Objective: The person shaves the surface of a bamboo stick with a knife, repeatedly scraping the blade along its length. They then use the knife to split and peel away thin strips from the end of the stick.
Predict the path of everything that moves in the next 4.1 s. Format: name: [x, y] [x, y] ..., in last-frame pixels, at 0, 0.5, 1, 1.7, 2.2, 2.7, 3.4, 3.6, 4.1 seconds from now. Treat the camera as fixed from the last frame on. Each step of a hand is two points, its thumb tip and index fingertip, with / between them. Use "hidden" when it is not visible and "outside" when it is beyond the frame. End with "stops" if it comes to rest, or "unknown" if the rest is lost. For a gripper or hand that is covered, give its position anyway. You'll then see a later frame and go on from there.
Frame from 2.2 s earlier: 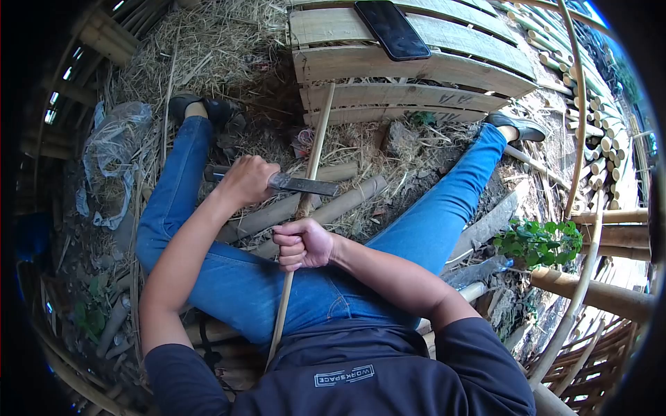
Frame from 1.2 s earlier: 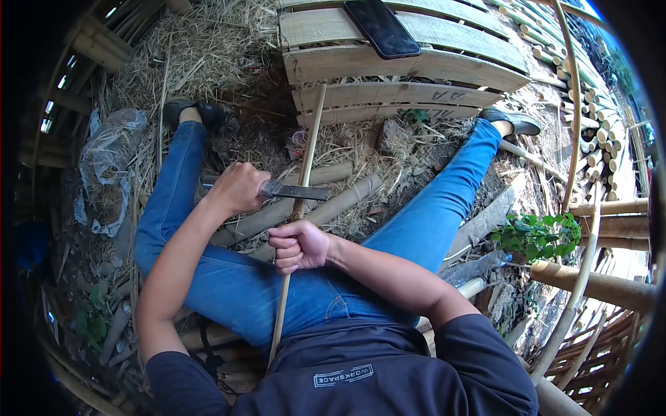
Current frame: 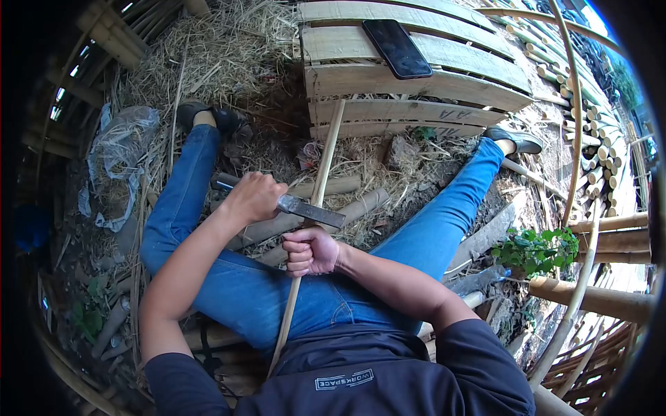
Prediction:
metal-handled knife: [288, 204] [291, 205] [294, 189] [282, 169] [289, 146] [281, 183] [279, 171] [284, 187] [285, 137]
long pale bamboo stick: [309, 226] [313, 221] [314, 219] [308, 212] stops
left hand: [274, 202]/[271, 196] [285, 210]/[279, 206] [284, 190]/[282, 186] [269, 172]/[269, 167] [273, 147]/[272, 143] [269, 182]/[267, 178] [273, 176]/[269, 172] [273, 190]/[270, 185] [271, 142]/[270, 136]

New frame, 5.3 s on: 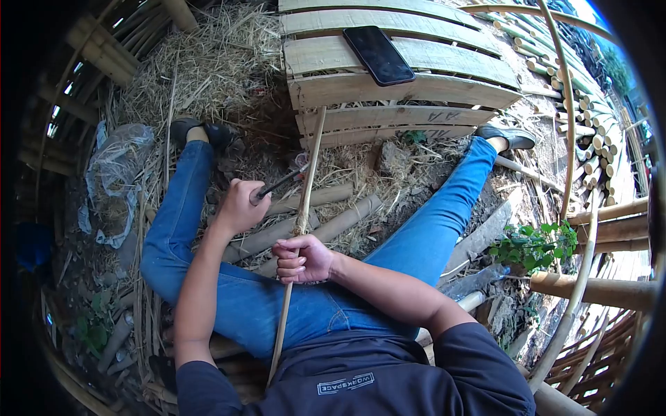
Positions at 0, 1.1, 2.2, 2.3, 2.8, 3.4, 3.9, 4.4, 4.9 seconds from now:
metal-handled knife: [261, 192] [270, 190] [267, 195] [267, 195] [269, 169] [269, 187] [271, 174] [275, 164] [259, 191]
left hand: [267, 196]/[257, 200] [270, 198]/[263, 194] [261, 200]/[254, 196] [260, 201]/[255, 196] [250, 171]/[252, 167] [249, 188]/[248, 185] [252, 170]/[251, 171] [257, 159]/[256, 160] [242, 190]/[243, 189]
right hand: [280, 240]/[297, 254] [280, 236]/[295, 254] [268, 230]/[281, 253] [265, 227]/[278, 251] [265, 227]/[279, 251] [265, 226]/[279, 252] [263, 232]/[278, 251] stops

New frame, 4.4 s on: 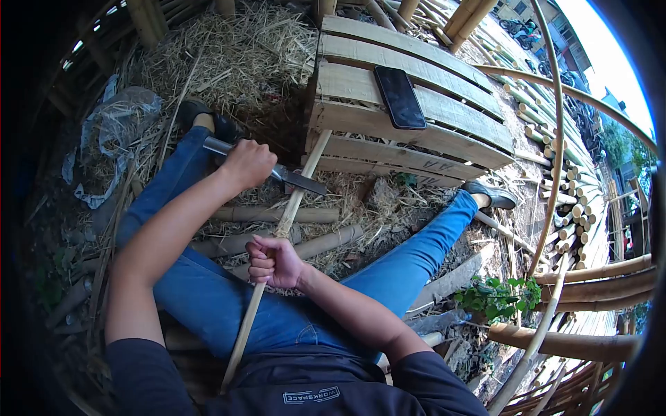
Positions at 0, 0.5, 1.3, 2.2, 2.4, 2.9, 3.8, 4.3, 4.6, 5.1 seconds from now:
metal-handled knife: [279, 173] [257, 194] [266, 184] [260, 197] [290, 202] [296, 203] [330, 216] stops
left hand: [264, 163]/[261, 164] [242, 189]/[242, 188] [257, 186]/[254, 181] [263, 230]/[262, 213] [297, 232]/[290, 215] [309, 224]/[293, 219] [160, 203]/[158, 195] unknown
right hand: [256, 234]/[266, 255] [255, 236]/[266, 256] [262, 233]/[258, 251] [387, 262]/[412, 248] [326, 277]/[321, 250] [295, 260]/[278, 232] [320, 237]/[338, 248] unknown

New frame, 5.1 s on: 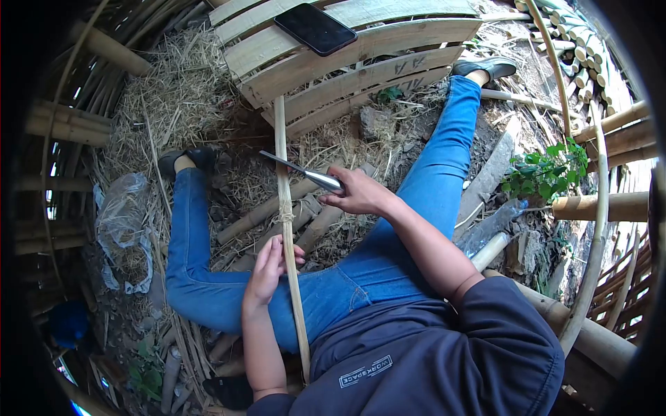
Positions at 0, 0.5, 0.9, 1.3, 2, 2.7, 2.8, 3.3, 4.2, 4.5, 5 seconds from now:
metal-handled knife: [317, 179] [312, 185] [317, 181] [326, 153] [322, 167] [315, 193] [317, 193] [327, 165] [330, 161] [328, 177] [331, 156]
left hand: [274, 236]/[288, 236] [292, 232]/[299, 244] [295, 235]/[300, 242] [295, 236]/[291, 233] [297, 235]/[300, 243] [296, 228]/[299, 233] [294, 228]/[292, 231] [292, 230]/[289, 232] stops
right hand: [324, 199]/[335, 187] [322, 201]/[331, 190] [338, 188]/[345, 184] [349, 160]/[354, 156] [320, 186]/[339, 191] [322, 206]/[332, 199] [324, 205]/[334, 198] [341, 174]/[346, 171] [341, 166]/[345, 165] [335, 182]/[336, 178] [337, 163]/[342, 162]

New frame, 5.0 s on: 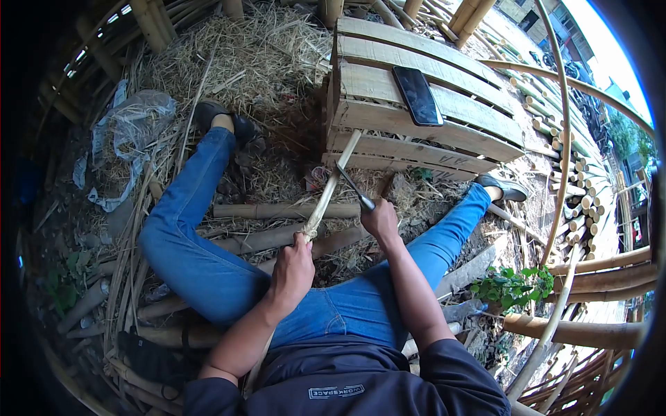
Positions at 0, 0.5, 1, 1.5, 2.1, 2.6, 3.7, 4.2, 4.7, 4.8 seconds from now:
metal-handled knife: [363, 199] [346, 216] [361, 196] [340, 220] [361, 198] [345, 217] [349, 211] [344, 211] [355, 203] [348, 212]
right hand: [365, 207]/[368, 209] [352, 219]/[352, 217] [365, 203]/[370, 205] [348, 225]/[348, 222] [365, 206]/[368, 206] [353, 223]/[352, 220] [354, 216]/[356, 214] [355, 215]/[355, 214] [363, 214]/[364, 212] [358, 219]/[359, 218]

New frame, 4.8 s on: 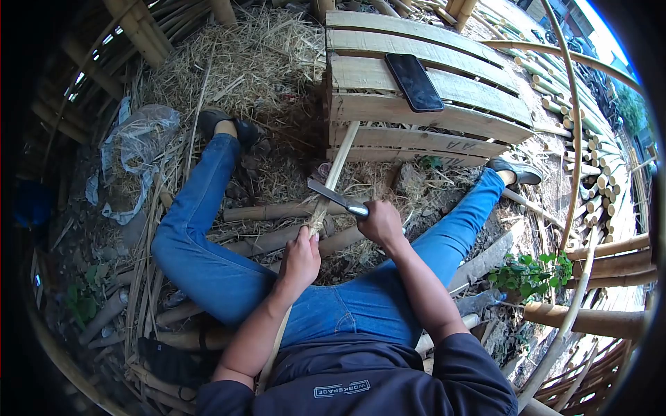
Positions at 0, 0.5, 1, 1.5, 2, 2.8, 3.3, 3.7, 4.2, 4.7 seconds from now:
metal-handled knife: [354, 207] [362, 191] [344, 215] [367, 186] [356, 192] [363, 178] [359, 192] [351, 207] [344, 214] [355, 192]
right hand: [365, 213]/[366, 212] [373, 199]/[374, 198] [356, 221]/[356, 218] [373, 195]/[373, 193] [365, 199]/[366, 197] [372, 190]/[372, 187] [363, 200]/[365, 197] [350, 216]/[360, 212] [355, 218]/[356, 215] [365, 197]/[367, 196]

